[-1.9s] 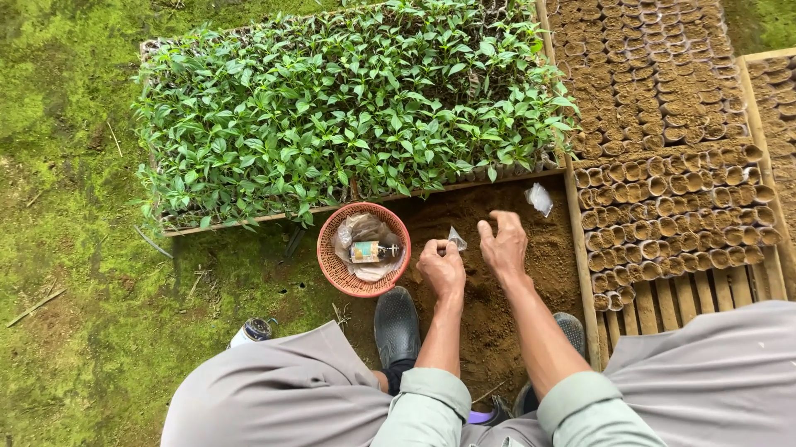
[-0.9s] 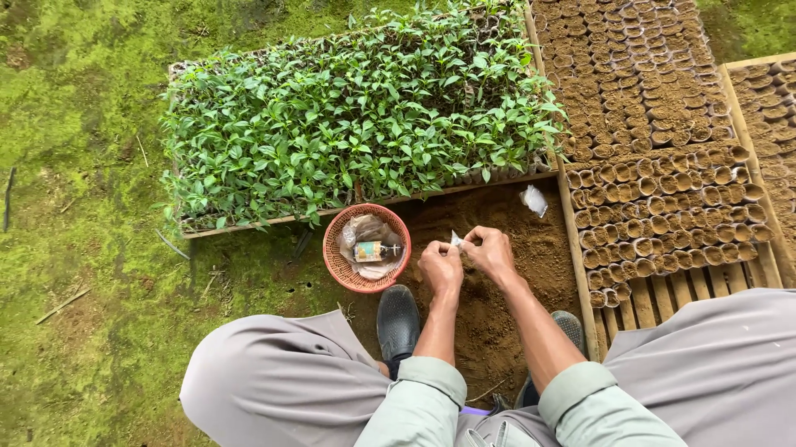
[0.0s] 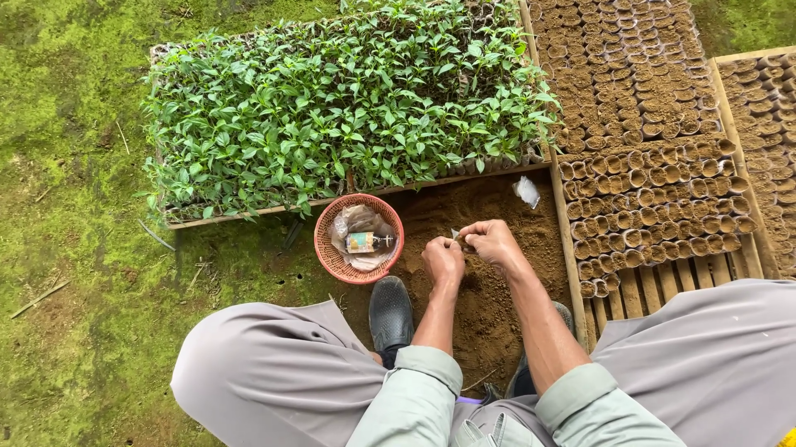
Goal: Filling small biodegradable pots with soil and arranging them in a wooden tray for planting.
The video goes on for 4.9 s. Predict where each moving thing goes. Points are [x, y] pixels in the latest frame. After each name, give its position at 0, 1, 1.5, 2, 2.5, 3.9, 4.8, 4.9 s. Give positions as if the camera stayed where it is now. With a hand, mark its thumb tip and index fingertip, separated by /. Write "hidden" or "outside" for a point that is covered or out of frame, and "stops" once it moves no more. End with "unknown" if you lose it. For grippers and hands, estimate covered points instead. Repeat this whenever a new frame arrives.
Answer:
left hand: [456, 247]/[461, 248] [457, 245]/[461, 245] [445, 236]/[450, 241] [447, 230]/[453, 226] [448, 230]/[455, 226] [432, 228]/[444, 225] [441, 229]/[450, 230] [447, 230]/[454, 229]
right hand: [468, 240]/[462, 233] [466, 249]/[460, 246] [470, 240]/[468, 237] [470, 236]/[470, 230] [468, 230]/[476, 221] [460, 229]/[452, 224] [459, 233]/[457, 234] [460, 235]/[458, 233]

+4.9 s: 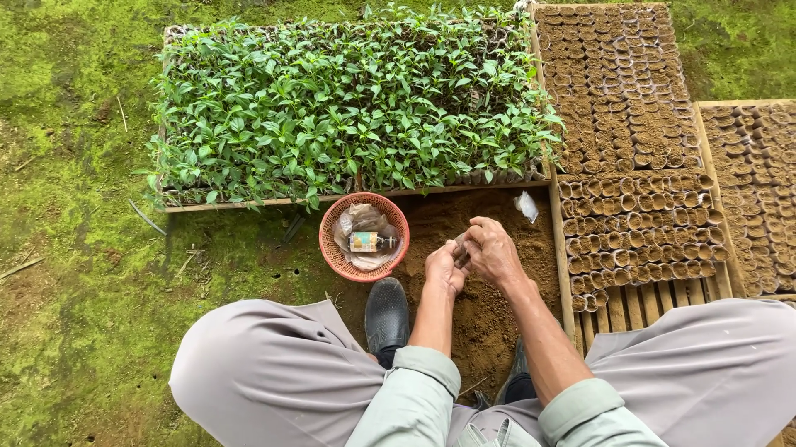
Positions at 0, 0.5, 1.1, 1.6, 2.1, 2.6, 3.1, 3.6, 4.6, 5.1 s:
small clear plastic seedling pot: [460, 248] [457, 240] [457, 237] [462, 237] [465, 238] [463, 237] [463, 242] [455, 240] [469, 241] [481, 237]
left hand: [451, 239]/[458, 239] [446, 234]/[456, 229] [441, 229]/[455, 225] [442, 230]/[454, 227] [448, 230]/[460, 229] [445, 230]/[457, 232] [443, 234]/[456, 234] [437, 235]/[448, 235] [450, 231]/[461, 232] [465, 230]/[478, 232]
right hand: [467, 245]/[466, 243] [479, 241]/[484, 225] [469, 263]/[470, 257] [479, 230]/[476, 225] [477, 236]/[469, 231] [483, 236]/[470, 231] [454, 260]/[461, 238] [466, 270]/[478, 261] [476, 234]/[480, 240] [486, 231]/[490, 238]

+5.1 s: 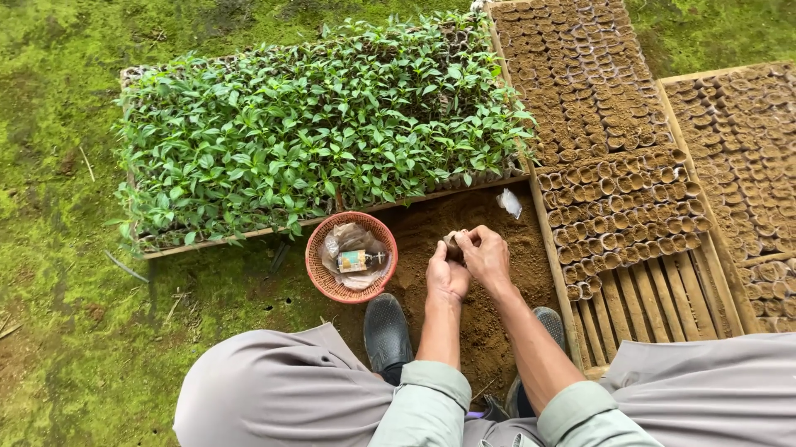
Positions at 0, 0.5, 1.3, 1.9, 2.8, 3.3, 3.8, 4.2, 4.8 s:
small clear plastic seedling pot: [453, 245] [482, 249] [623, 286] [604, 297] [611, 285] stops
small clear plastic seedling pot: hidden hidden hidden hidden hidden [527, 214] [528, 214] [526, 225] [490, 255]
left hand: [437, 238]/[450, 239] [469, 240]/[480, 239] [622, 308]/[616, 288] [620, 309]/[609, 292] [495, 254]/[498, 252] [488, 255]/[491, 252] [484, 254]/[486, 252] [480, 253]/[482, 253] [478, 254]/[471, 247]
right hand: [458, 238]/[463, 243] [488, 241]/[485, 242] [636, 283]/[637, 278] [618, 282]/[620, 279] [527, 217]/[529, 220] [530, 225]/[531, 227] [526, 220]/[530, 226] [532, 223]/[532, 227] [506, 242]/[503, 254]

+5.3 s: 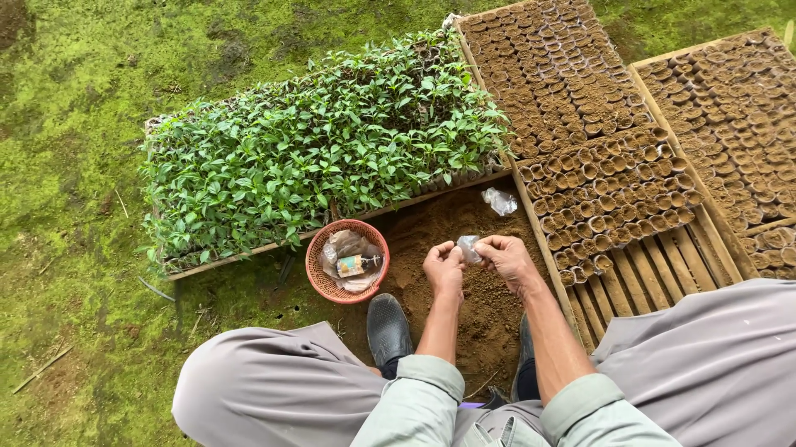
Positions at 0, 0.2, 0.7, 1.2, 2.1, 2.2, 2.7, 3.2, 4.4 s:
small clear plastic seedling pot: [469, 248] [472, 244] [471, 239] [455, 247] [414, 246] [414, 246] [414, 245] [434, 249] [444, 254]
left hand: [456, 249]/[450, 244] [459, 250]/[458, 241] [467, 249]/[459, 237] [447, 250]/[450, 249] [412, 250]/[414, 248] [411, 251]/[413, 249] [413, 250]/[415, 251] [429, 258]/[432, 257] [443, 261]/[444, 260]
right hand: [477, 245]/[476, 247] [474, 240]/[476, 244] [469, 239]/[470, 245] [463, 250]/[464, 253] [419, 235]/[424, 212] [422, 245]/[422, 222] [438, 261]/[439, 255] [440, 258]/[440, 258] [453, 253]/[447, 247]

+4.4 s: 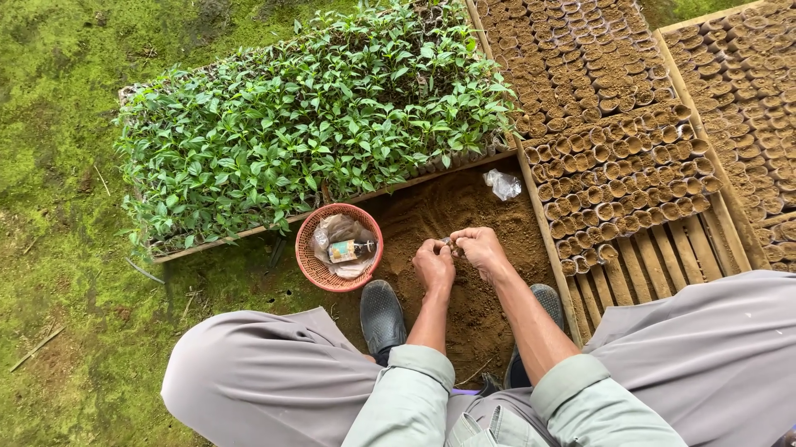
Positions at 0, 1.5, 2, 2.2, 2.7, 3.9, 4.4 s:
left hand: [448, 250]/[449, 249] [434, 237]/[436, 234] [433, 237]/[435, 232] [438, 236]/[442, 232] [431, 239]/[434, 232] stops
right hand: [458, 242]/[452, 235] [452, 243]/[450, 237] [452, 245]/[449, 241] [451, 242]/[449, 236] [452, 241]/[451, 237] [454, 244]/[445, 238] [438, 242]/[436, 240]

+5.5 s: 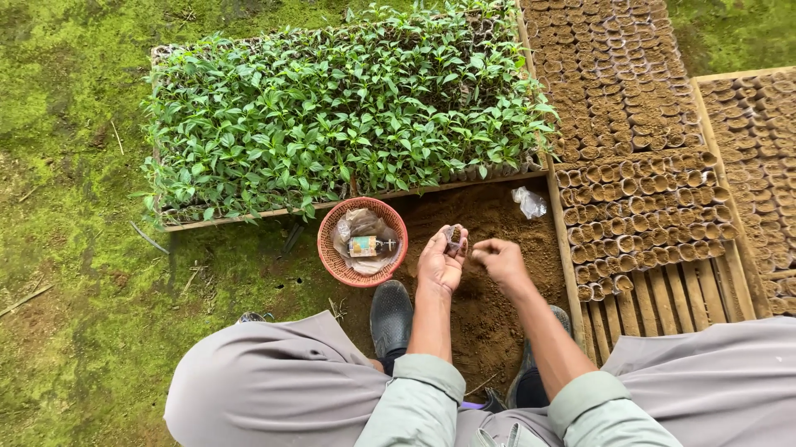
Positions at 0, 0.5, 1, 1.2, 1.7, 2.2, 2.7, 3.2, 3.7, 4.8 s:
small clear plastic seedling pot: [453, 240] [461, 242] [464, 242] [464, 241] [466, 239] [465, 239] [464, 239] [460, 244] [454, 238] [476, 240]
left hand: [440, 233]/[445, 226] [447, 233]/[451, 229] [449, 233]/[453, 229] [450, 233]/[455, 228] [454, 232]/[457, 227] [453, 233]/[458, 229] [453, 232]/[460, 227] [450, 235]/[454, 232] [441, 230]/[444, 225] [463, 230]/[466, 223]
right hand: [473, 254]/[473, 246] [479, 233]/[476, 226] [481, 232]/[477, 226] [482, 232]/[478, 227] [484, 232]/[478, 227] [480, 245]/[474, 234] [468, 252]/[468, 244] [466, 238]/[467, 234] [466, 280]/[461, 255] [488, 234]/[481, 227]

